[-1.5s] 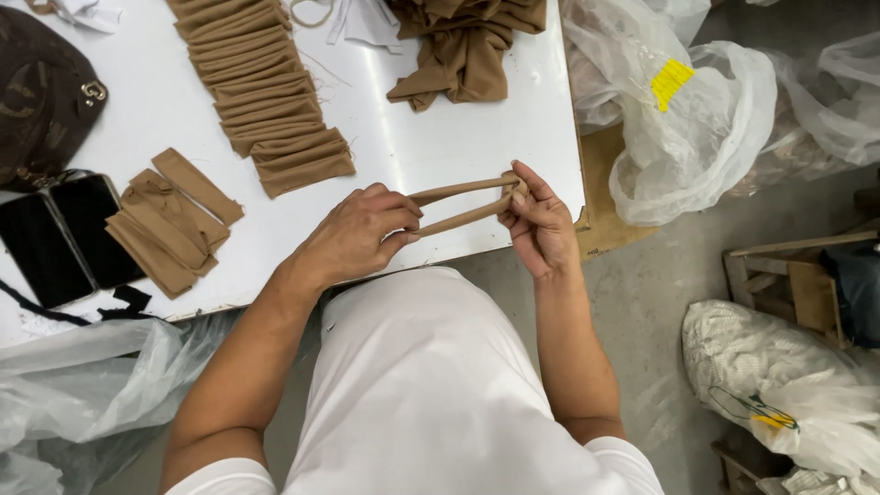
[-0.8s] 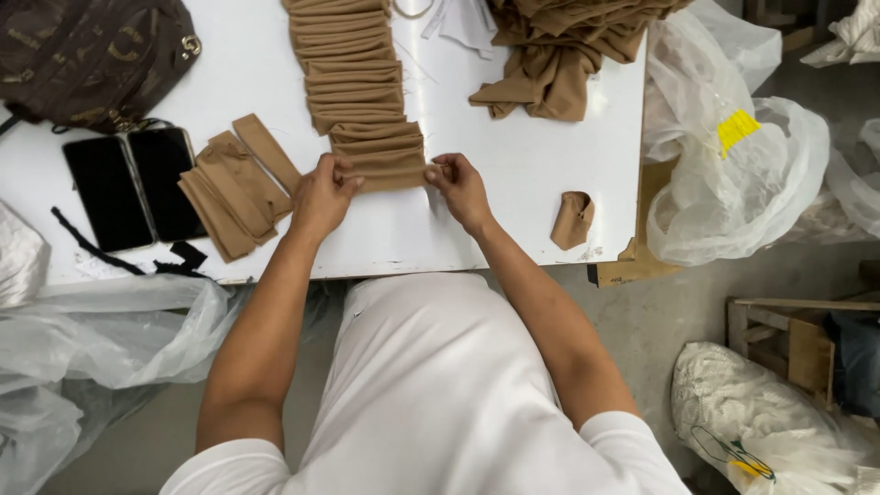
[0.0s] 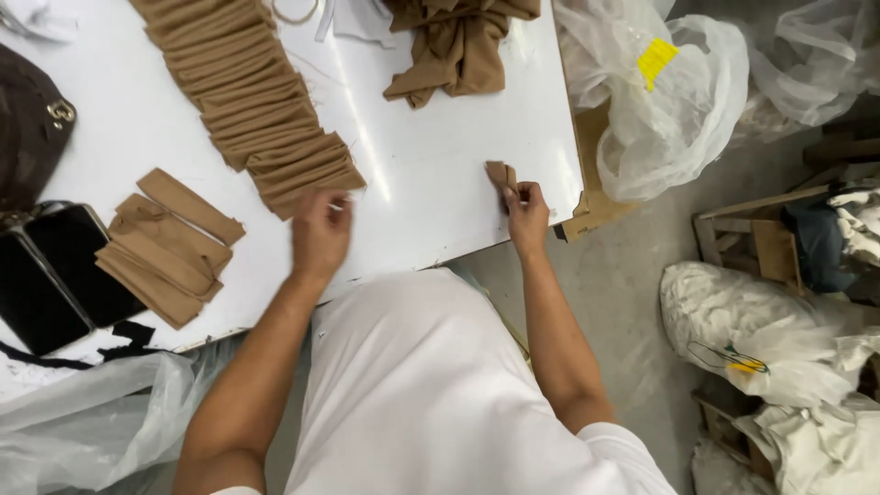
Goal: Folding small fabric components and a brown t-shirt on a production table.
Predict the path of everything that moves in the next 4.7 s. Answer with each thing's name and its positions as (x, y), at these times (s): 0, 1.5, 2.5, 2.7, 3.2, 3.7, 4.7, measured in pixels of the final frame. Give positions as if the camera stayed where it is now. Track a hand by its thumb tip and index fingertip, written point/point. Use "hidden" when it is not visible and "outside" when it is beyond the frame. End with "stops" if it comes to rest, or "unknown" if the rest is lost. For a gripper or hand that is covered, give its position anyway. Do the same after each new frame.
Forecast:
brown fabric loop band: (502, 180) (560, 207) (571, 248) (558, 255) (550, 201) (486, 200) (332, 205)
left hand: (348, 203)/(345, 196) (547, 219)/(539, 226) (535, 189)/(538, 199) (529, 184)/(529, 191) (479, 161)/(481, 140) (421, 180)/(415, 167) (292, 211)/(264, 195)
right hand: (512, 192)/(515, 189) (550, 210)/(538, 205) (575, 241)/(564, 254) (556, 248)/(548, 250) (587, 200)/(587, 210) (536, 183)/(529, 198) (395, 185)/(407, 169)

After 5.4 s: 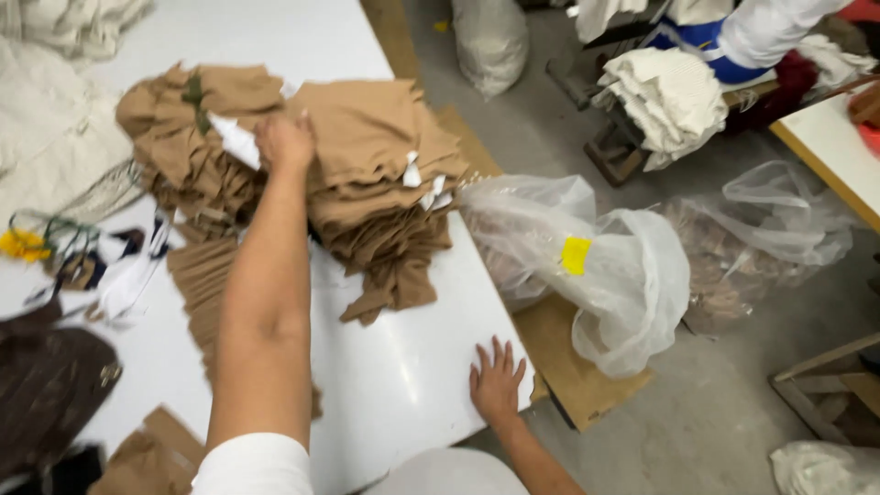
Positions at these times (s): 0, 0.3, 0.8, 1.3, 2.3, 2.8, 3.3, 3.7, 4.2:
brown t-shirt: (364, 131) (367, 141) (388, 117) (419, 304) (424, 348) (410, 395) (417, 391) (431, 380) (431, 380)
row of overlapping folded brown bands: (204, 302) (204, 302) (204, 302) (204, 302) (204, 302) (204, 302) (204, 302) (204, 302) (228, 332)
brown cuffed sleeve pieces: hidden hidden hidden hidden hidden (456, 389) (466, 372) (470, 357) (470, 357)
left hand: (306, 113)/(283, 126) (329, 110)/(293, 127) (382, 63)/(358, 62) (437, 234)/(432, 215) (511, 372)/(488, 349) (351, 467)/(351, 482) (381, 396)/(354, 381) (379, 389)/(360, 381) (267, 334)/(242, 324)
right hand: (473, 367)/(479, 346) (470, 373)/(477, 346) (468, 373)/(475, 345) (490, 344)/(472, 353) (490, 371)/(487, 362) (526, 365)/(531, 357) (472, 352)/(471, 324) (497, 360)/(490, 330) (434, 385)/(432, 347)

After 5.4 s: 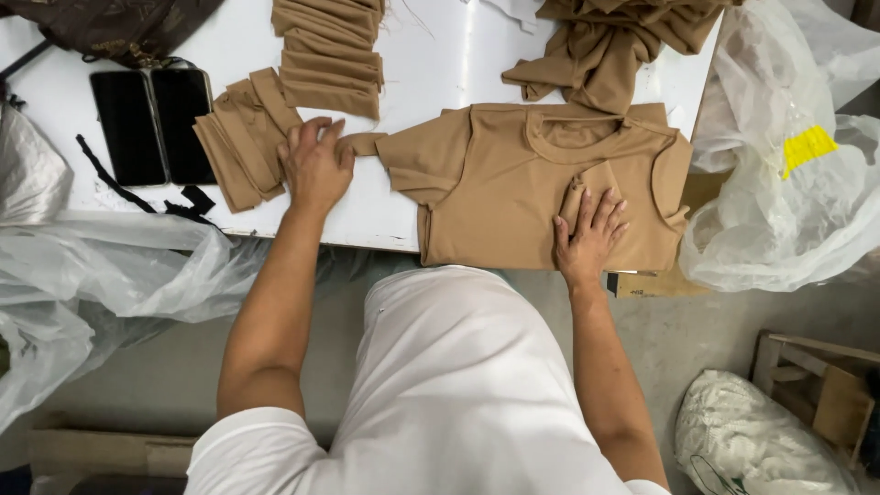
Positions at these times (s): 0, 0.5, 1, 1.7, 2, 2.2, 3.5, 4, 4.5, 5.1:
brown t-shirt: (529, 193) (529, 193) (529, 193) (510, 184) (517, 195) (528, 182) (532, 184) (519, 175) (528, 176) (531, 182)
flat brown fabric strip: (346, 144) (334, 117) (332, 31) (343, 41) stops
brown cuffed sleeve pieces: (591, 193) (591, 193) (591, 193) (577, 201) (577, 203) (579, 204) (540, 201) (527, 202) stops
left hand: (347, 147)/(341, 126) (345, 102)/(338, 99) (374, 60)/(331, 23) (464, 215)/(466, 172) (447, 207)/(451, 167) (544, 226)/(535, 200) (515, 206)/(511, 195) (584, 219)/(583, 206) (604, 211)/(579, 226) (628, 231)/(618, 223)
right hand: (555, 215)/(589, 188) (556, 215)/(588, 187) (560, 215)/(589, 188) (586, 217)/(616, 199) (619, 230)/(627, 217) (599, 226)/(610, 217) (600, 247)/(601, 239) (598, 231)/(613, 217) (583, 239)/(597, 223) (648, 233)/(641, 225)

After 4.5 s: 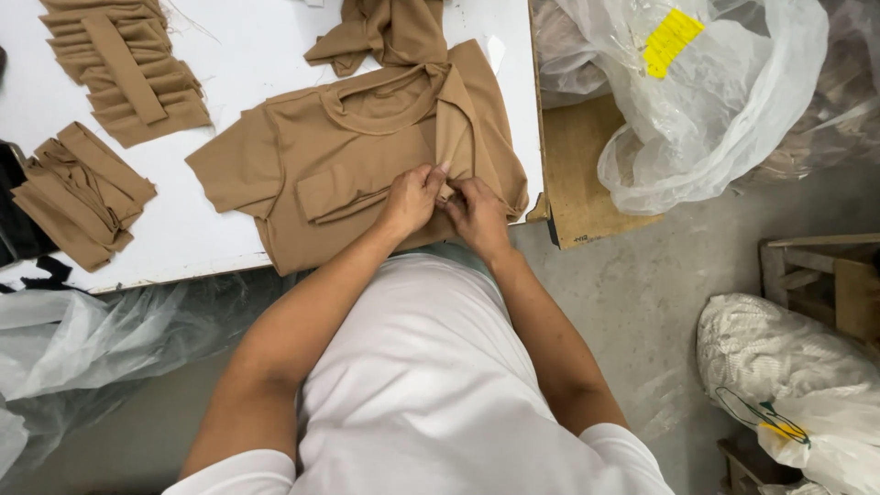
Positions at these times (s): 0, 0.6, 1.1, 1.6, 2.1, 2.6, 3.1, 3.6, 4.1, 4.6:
left hand: (447, 168)/(435, 191) (475, 182)/(465, 177) (500, 173)/(481, 162) (460, 118)/(459, 120) (496, 145)/(477, 123) (469, 101)/(461, 117) (461, 148)/(457, 115) (468, 188)/(465, 144) (460, 175)/(462, 129) (460, 187)/(466, 135)
right hand: (443, 204)/(450, 183) (507, 179)/(498, 172) (536, 167)/(529, 151) (538, 157)/(525, 148) (527, 132)/(504, 132) (523, 119)/(486, 114) (499, 171)/(501, 127) (493, 162)/(500, 122) (500, 164)/(494, 126) (515, 156)/(500, 138)

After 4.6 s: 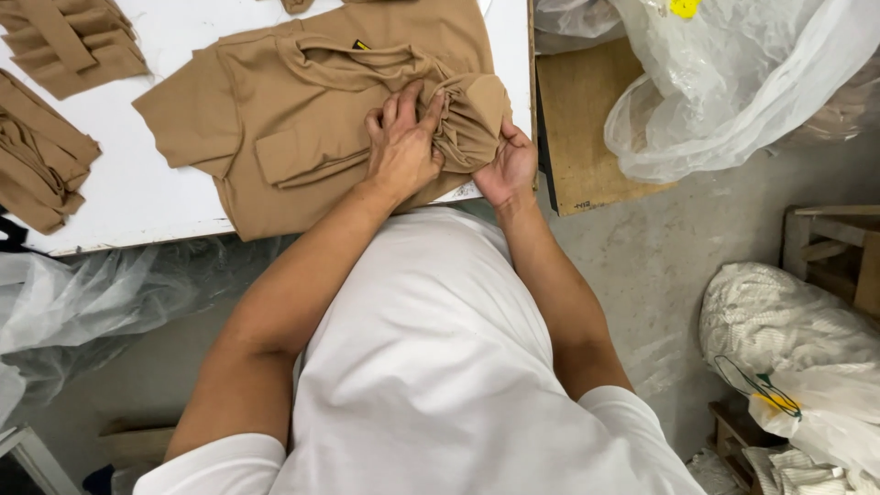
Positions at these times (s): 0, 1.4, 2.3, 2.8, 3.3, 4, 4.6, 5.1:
brown t-shirt: (330, 110) (332, 119) (368, 118) (363, 120) (385, 121) (402, 114) (346, 156) (338, 184)
brown cuffed sleeve pieces: (316, 148) (316, 148) (316, 148) (323, 148) (141, 243) outside outside outside
left hand: (435, 155)/(441, 94) (441, 115)/(439, 100) (372, 165)/(331, 114) (328, 184)/(332, 145) (145, 216)/(152, 209) outside (234, 217)/(229, 211) (22, 80)/(16, 77)
right hand: (499, 120)/(482, 97) (469, 156)/(503, 100) (530, 99)/(563, 66) (505, 153)/(529, 143) (524, 163)/(542, 149) (528, 173)/(547, 168) (600, 182)/(604, 181) (655, 41)/(688, 25)

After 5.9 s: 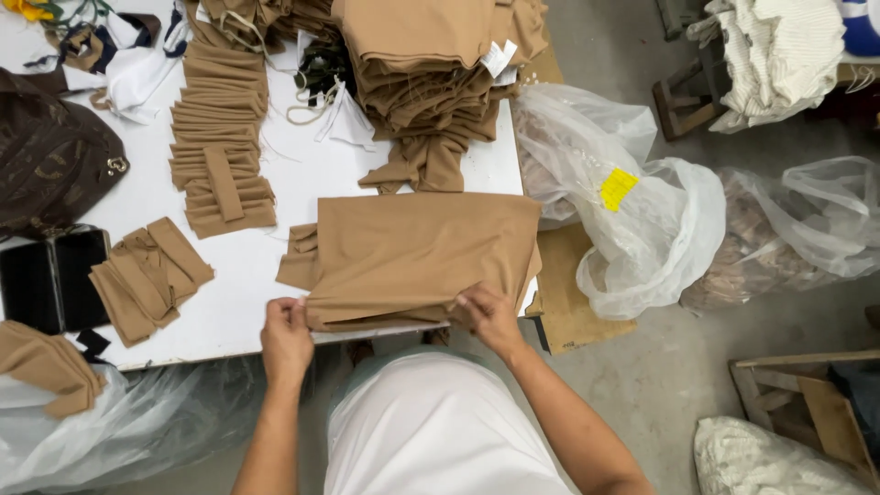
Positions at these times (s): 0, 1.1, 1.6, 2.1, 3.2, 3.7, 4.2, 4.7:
brown t-shirt: (419, 258) (436, 269) (427, 307) (402, 306) (421, 270) (454, 258) (503, 192) (435, 281)
left hand: (297, 305)/(294, 306) (407, 288)/(423, 230) (474, 374)/(472, 342) (218, 216)/(228, 242) (320, 298)/(310, 302) (398, 286)/(403, 283) (390, 333)/(380, 313) (427, 438)/(403, 422)
right hand: (460, 297)/(456, 302) (395, 429)/(376, 429) unknown

